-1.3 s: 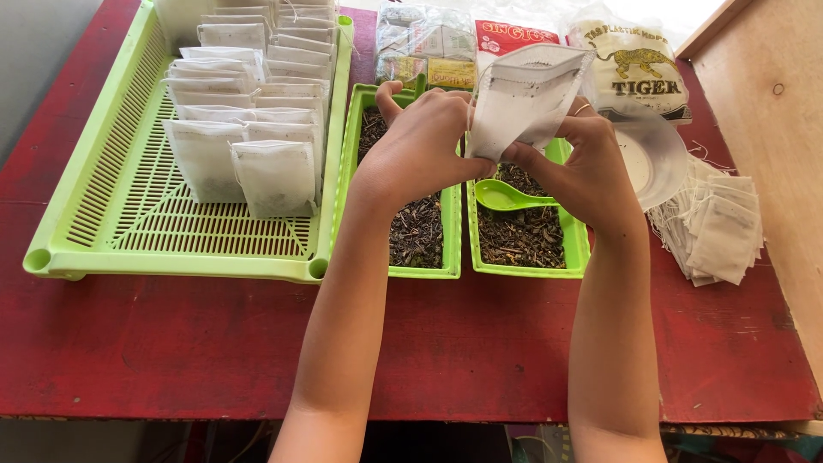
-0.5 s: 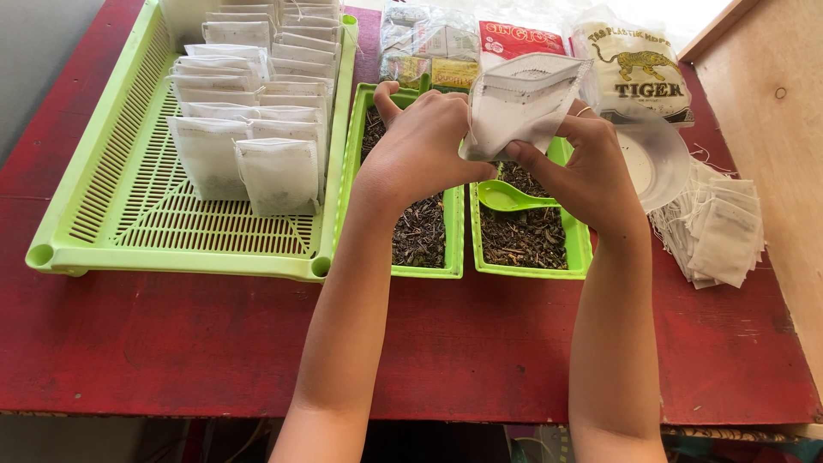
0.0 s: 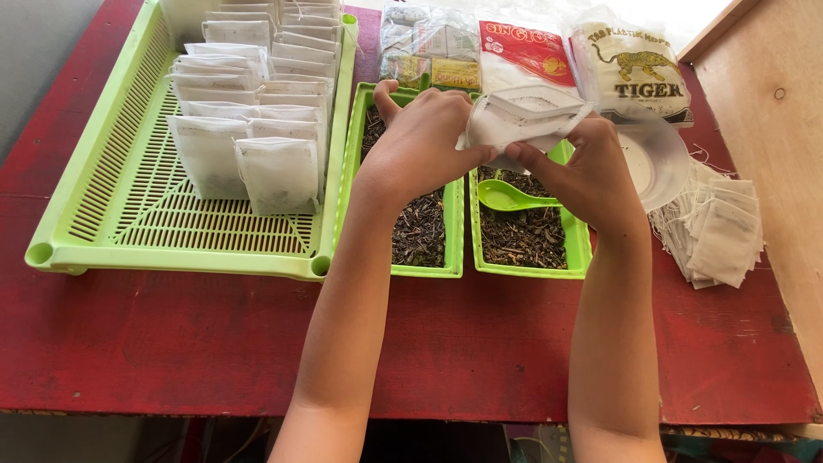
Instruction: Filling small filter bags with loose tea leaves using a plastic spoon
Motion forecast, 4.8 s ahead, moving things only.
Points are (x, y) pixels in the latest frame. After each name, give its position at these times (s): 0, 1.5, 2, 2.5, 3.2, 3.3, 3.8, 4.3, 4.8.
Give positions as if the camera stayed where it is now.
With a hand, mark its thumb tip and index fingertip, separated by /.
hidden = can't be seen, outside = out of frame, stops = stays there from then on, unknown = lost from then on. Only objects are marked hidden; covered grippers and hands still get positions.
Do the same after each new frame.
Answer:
white filter tea bag: (525, 122) (500, 144) (498, 135) (505, 117) (492, 149) (495, 136) (515, 128) (500, 121) (500, 124)
left hand: (495, 151)/(464, 147) (493, 126)/(490, 127) (503, 119)/(494, 126) (475, 104)/(474, 112) (515, 129)/(507, 115) (525, 162)/(519, 88) (474, 164)/(483, 152) (457, 147)/(460, 150) (456, 146)/(458, 145)
right hand: (508, 146)/(515, 148) (526, 120)/(530, 131) (508, 138)/(508, 116) (526, 122)/(538, 118) (516, 129)/(524, 124) (526, 127)/(531, 119) (550, 132)/(560, 100) (547, 205)/(550, 198) (552, 185)/(552, 183)

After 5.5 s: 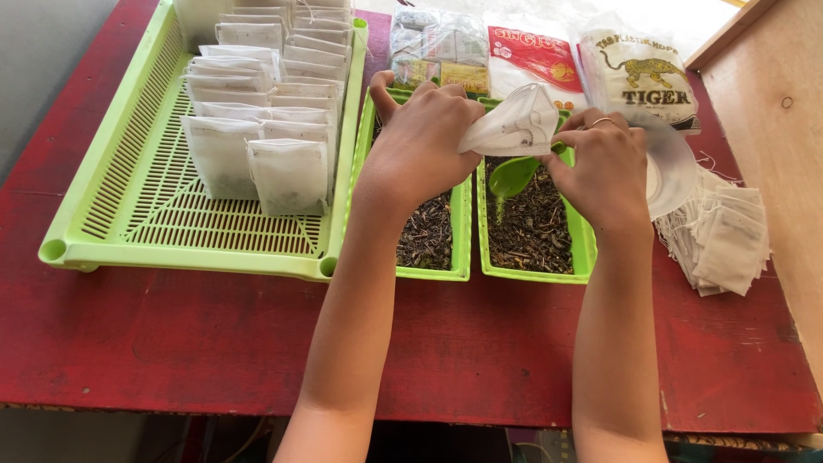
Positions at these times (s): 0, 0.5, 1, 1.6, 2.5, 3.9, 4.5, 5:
white filter tea bag: (511, 126) (510, 128) (510, 129) (508, 133) (487, 147) (491, 130) (485, 122) (483, 127)
green plastic spoon: (522, 171) (519, 186) (536, 218) (535, 212) (548, 177) (569, 112) (607, 95) (529, 180)
left hand: (469, 148)/(472, 149) (468, 150)/(473, 144) (464, 151)/(472, 149) (464, 154)/(471, 151) (421, 164)/(443, 171) (498, 162)/(473, 163) (477, 149)/(447, 160) (478, 158)/(441, 165)
right hand: (542, 156)/(554, 146) (531, 174)/(539, 168) (545, 189)/(552, 195) (544, 182)/(565, 191) (588, 139)/(591, 147) (610, 123)/(600, 107) (677, 77)/(676, 93) (553, 157)/(566, 162)

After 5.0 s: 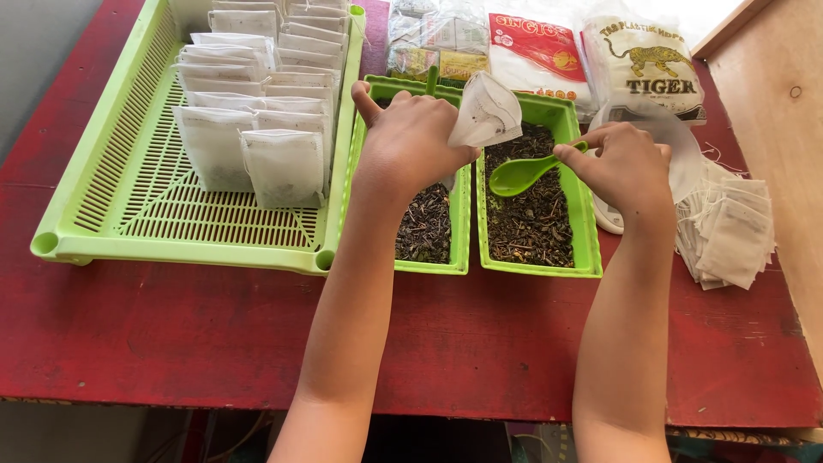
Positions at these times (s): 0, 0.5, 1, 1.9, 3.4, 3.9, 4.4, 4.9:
white filter tea bag: (482, 117) (485, 118) (513, 107) (550, 75) (549, 95) (549, 87) (559, 76) (559, 85)
green plastic spoon: (529, 171) (520, 200) stops
left hand: (476, 149)/(439, 156) (481, 151)/(444, 155) (519, 152)/(480, 149) (500, 133)/(474, 139) (522, 125)/(498, 133) (522, 132)/(489, 135) (511, 142)/(479, 151) (520, 139)/(506, 149)
right hand: (555, 148)/(568, 153) (560, 169)/(571, 175) (530, 118)/(537, 110) (535, 127)/(536, 112) (526, 149)/(533, 139) (523, 150)/(524, 137) (535, 137)/(536, 128) (533, 145)/(534, 145)

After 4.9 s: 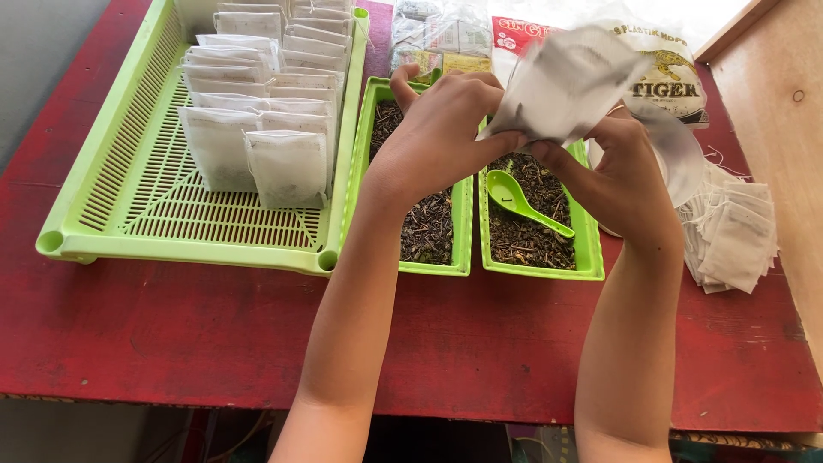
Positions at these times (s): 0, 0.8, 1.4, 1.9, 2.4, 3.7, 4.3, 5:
white filter tea bag: (561, 87) (543, 124) (548, 122) (549, 117) (574, 99) (561, 100) (570, 109) (558, 88)
left hand: (522, 140)/(508, 151) (518, 127)/(499, 143) (547, 133)/(512, 125) (539, 115)/(517, 141) (520, 108)/(516, 122) (529, 128)/(513, 114) (519, 126)/(511, 115) (521, 119)/(507, 113)
right hand: (535, 146)/(535, 147) (544, 130)/(551, 108) (551, 123)/(552, 115) (537, 137)/(538, 142) (556, 119)/(560, 117) (553, 122)/(555, 113) (554, 114)/(560, 107) (553, 119)/(554, 112)

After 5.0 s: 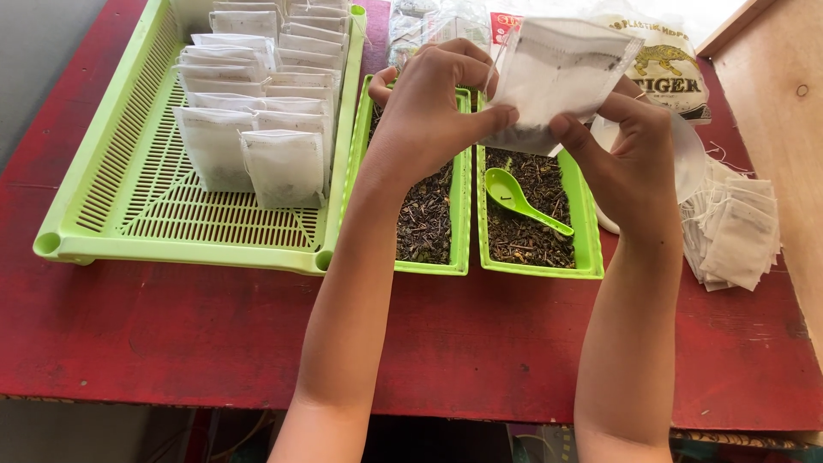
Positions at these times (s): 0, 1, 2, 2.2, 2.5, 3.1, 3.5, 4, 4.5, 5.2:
white filter tea bag: (556, 85) (535, 117) (535, 123) (538, 120) (529, 121) (567, 99) (679, 109) (678, 148) (669, 145) (656, 142)
left hand: (518, 117)/(503, 111) (526, 129)/(505, 139) (512, 129)/(501, 132) (511, 122)/(500, 133) (504, 100)/(499, 103) (548, 77)/(543, 77) (648, 71)/(651, 83) (654, 110)/(653, 124) (626, 117)/(637, 128) (602, 115)/(628, 123)
right hand: (550, 116)/(552, 110) (552, 123)/(557, 102) (565, 107)/(571, 107) (568, 103)/(575, 102) (558, 102)/(562, 95) (611, 81)/(619, 76) (717, 101)/(733, 98) (706, 151)/(718, 146) (712, 153)/(711, 147) (715, 173)/(710, 170)

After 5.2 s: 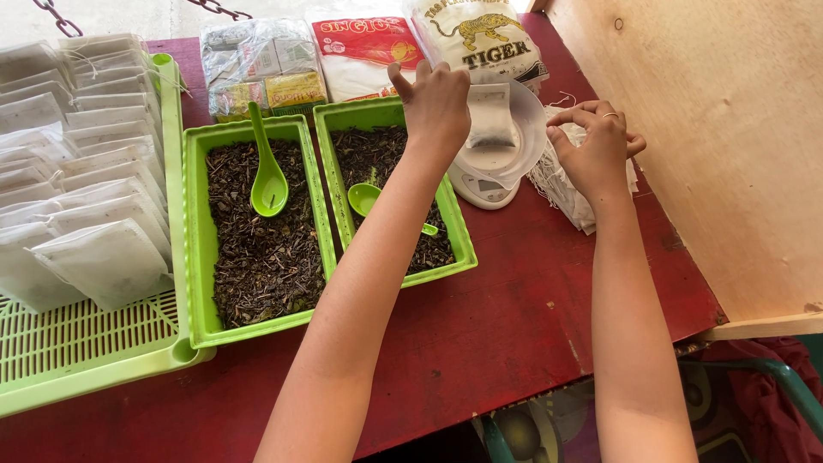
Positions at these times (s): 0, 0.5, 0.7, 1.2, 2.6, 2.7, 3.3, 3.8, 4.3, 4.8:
white filter tea bag: (489, 118) (494, 117) (494, 117) (496, 125) (134, 73) (51, 79) outside outside outside hidden
left hand: (435, 104)/(463, 105) (452, 121)/(465, 111) (465, 121)/(463, 111) (471, 116)/(474, 112) (103, 48)/(97, 48) (12, 52)/outside outside outside outside outside
right hand: (551, 131)/(546, 130) (526, 121)/(524, 122) (506, 117)/(512, 118) (504, 122)/(501, 123) (164, 65)/(180, 58) (73, 68)/(101, 64) outside outside outside (110, 120)/(95, 112)

